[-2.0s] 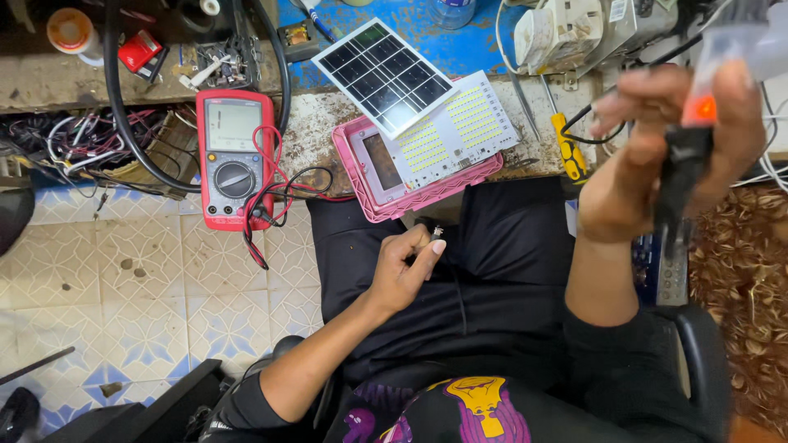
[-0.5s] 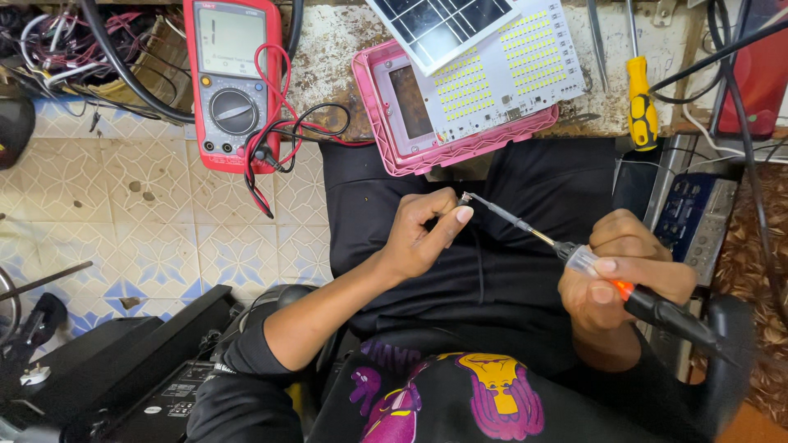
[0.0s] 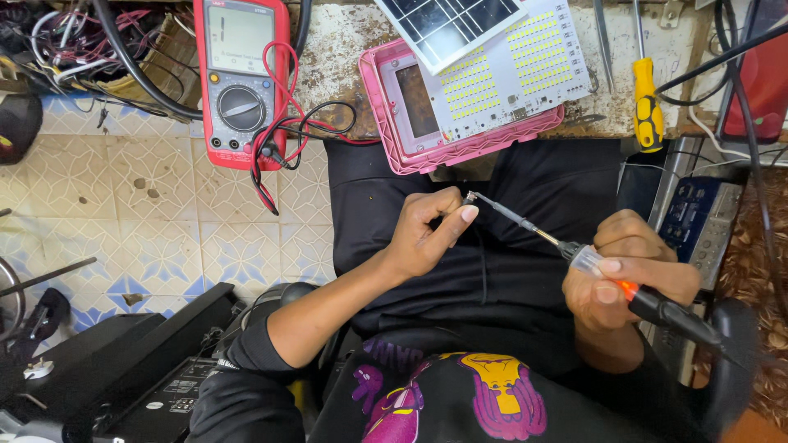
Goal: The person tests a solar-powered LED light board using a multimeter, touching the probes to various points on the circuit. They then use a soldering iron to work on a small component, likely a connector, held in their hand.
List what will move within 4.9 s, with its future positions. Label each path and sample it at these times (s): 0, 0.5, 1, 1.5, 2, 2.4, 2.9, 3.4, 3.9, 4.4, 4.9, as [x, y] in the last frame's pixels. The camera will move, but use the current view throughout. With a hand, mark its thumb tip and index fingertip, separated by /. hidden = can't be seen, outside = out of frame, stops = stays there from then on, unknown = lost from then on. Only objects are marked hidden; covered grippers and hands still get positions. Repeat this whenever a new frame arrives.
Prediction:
black soldering iron with orange light: [607, 273] [609, 269] [609, 273] [609, 274] [609, 271] [608, 268] [606, 273] [611, 257] [565, 183] [577, 201] [558, 181]
black cable with small metal connector: [470, 198] [471, 198] [471, 197] [470, 197] [471, 197] [470, 196] [471, 198] [470, 197] [437, 188] [446, 203] [457, 200]
left hand: [471, 207]/[441, 235] [471, 207]/[444, 235] [472, 207]/[443, 235] [471, 206]/[442, 234] [471, 207]/[442, 235] [470, 206]/[442, 235] [470, 207]/[444, 237] [470, 207]/[444, 237] [442, 193]/[433, 230] [452, 210]/[441, 243] [461, 208]/[445, 242]
right hand: [607, 284]/[621, 267] [609, 280]/[619, 263] [607, 285]/[619, 266] [608, 287]/[620, 266] [610, 286]/[615, 266] [608, 282]/[619, 262] [606, 285]/[618, 266] [610, 266]/[621, 248] [554, 169]/[560, 173] [568, 182]/[573, 189] [545, 171]/[556, 174]

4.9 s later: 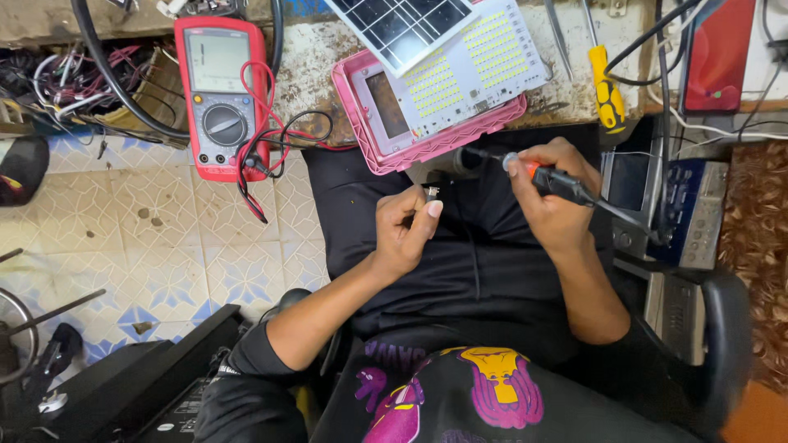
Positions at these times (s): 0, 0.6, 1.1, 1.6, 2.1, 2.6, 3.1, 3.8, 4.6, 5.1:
black soldering iron with orange light: [526, 167] [531, 172] [607, 228] [581, 231] [581, 231] [581, 231] [581, 231] [569, 221] [521, 189] [589, 217]
right hand: [512, 159]/[523, 161] [507, 168]/[519, 163] [616, 224]/[613, 213] [586, 238]/[590, 222] [584, 237]/[587, 222] [584, 239]/[586, 222] [582, 241]/[582, 223] [569, 220]/[569, 207] [507, 186]/[503, 184] [589, 220]/[588, 205]

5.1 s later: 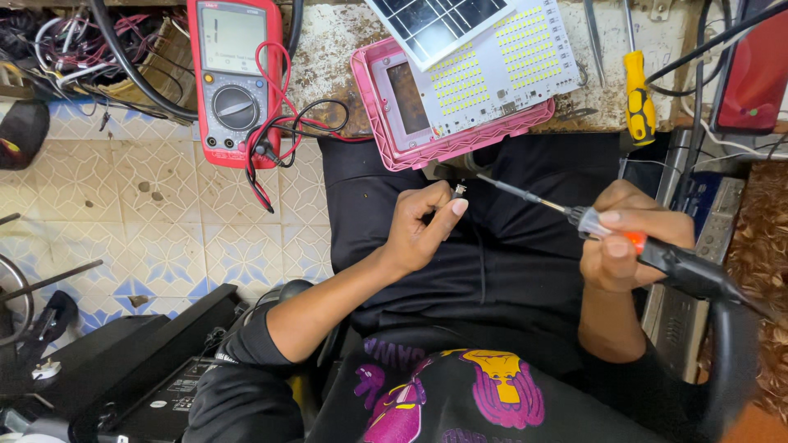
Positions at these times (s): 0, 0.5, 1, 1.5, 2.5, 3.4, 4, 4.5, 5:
black soldering iron with orange light: [613, 231] [610, 241] [608, 242] [609, 242] [567, 184] [600, 174] [605, 235] stops
right hand: [614, 235]/[613, 218] [614, 244]/[608, 230] [609, 245]/[603, 231] [608, 243]/[599, 229] [561, 180]/[561, 175] [598, 163]/[597, 157] [603, 236]/[601, 226] [596, 236]/[597, 223] [594, 236]/[593, 221]

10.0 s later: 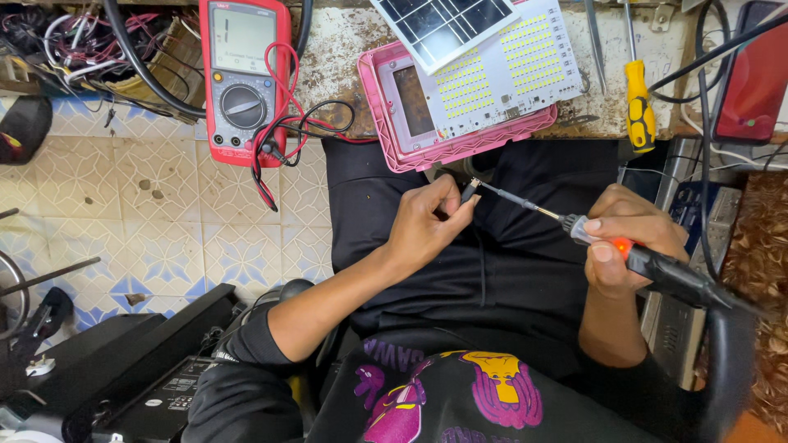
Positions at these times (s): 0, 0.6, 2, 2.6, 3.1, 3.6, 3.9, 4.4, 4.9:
black soldering iron with orange light: [603, 237] [598, 238] [594, 244] [595, 245] [602, 243] [605, 241] [617, 224] [563, 190] [576, 182]
left hand: [475, 199]/[443, 216] [474, 199]/[443, 215] [478, 205]/[452, 217] [478, 205]/[452, 216] [480, 206]/[454, 217] [484, 208]/[466, 226] [476, 203]/[454, 213] [470, 199]/[442, 214] [471, 201]/[445, 214]
right hand: [599, 239]/[595, 225] [594, 240]/[589, 224] [593, 248]/[589, 232] [592, 251]/[589, 234] [602, 246]/[597, 231] [605, 245]/[598, 230] [624, 226]/[620, 212] [559, 181]/[555, 176] [570, 180]/[564, 171]

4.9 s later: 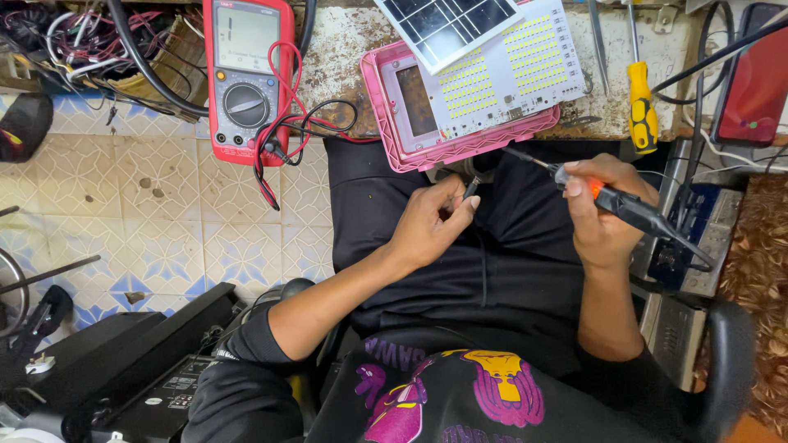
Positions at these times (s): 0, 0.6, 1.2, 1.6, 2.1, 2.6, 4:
black soldering iron with orange light: [581, 182] [601, 220] [597, 221] [596, 222] [599, 224] [596, 222] [575, 185]
right hand: [575, 180]/[569, 171] [600, 221]/[592, 208] [596, 223]/[587, 209] [594, 222]/[587, 208] [596, 225]/[587, 211] [595, 223]/[586, 208] [551, 192]/[556, 183]

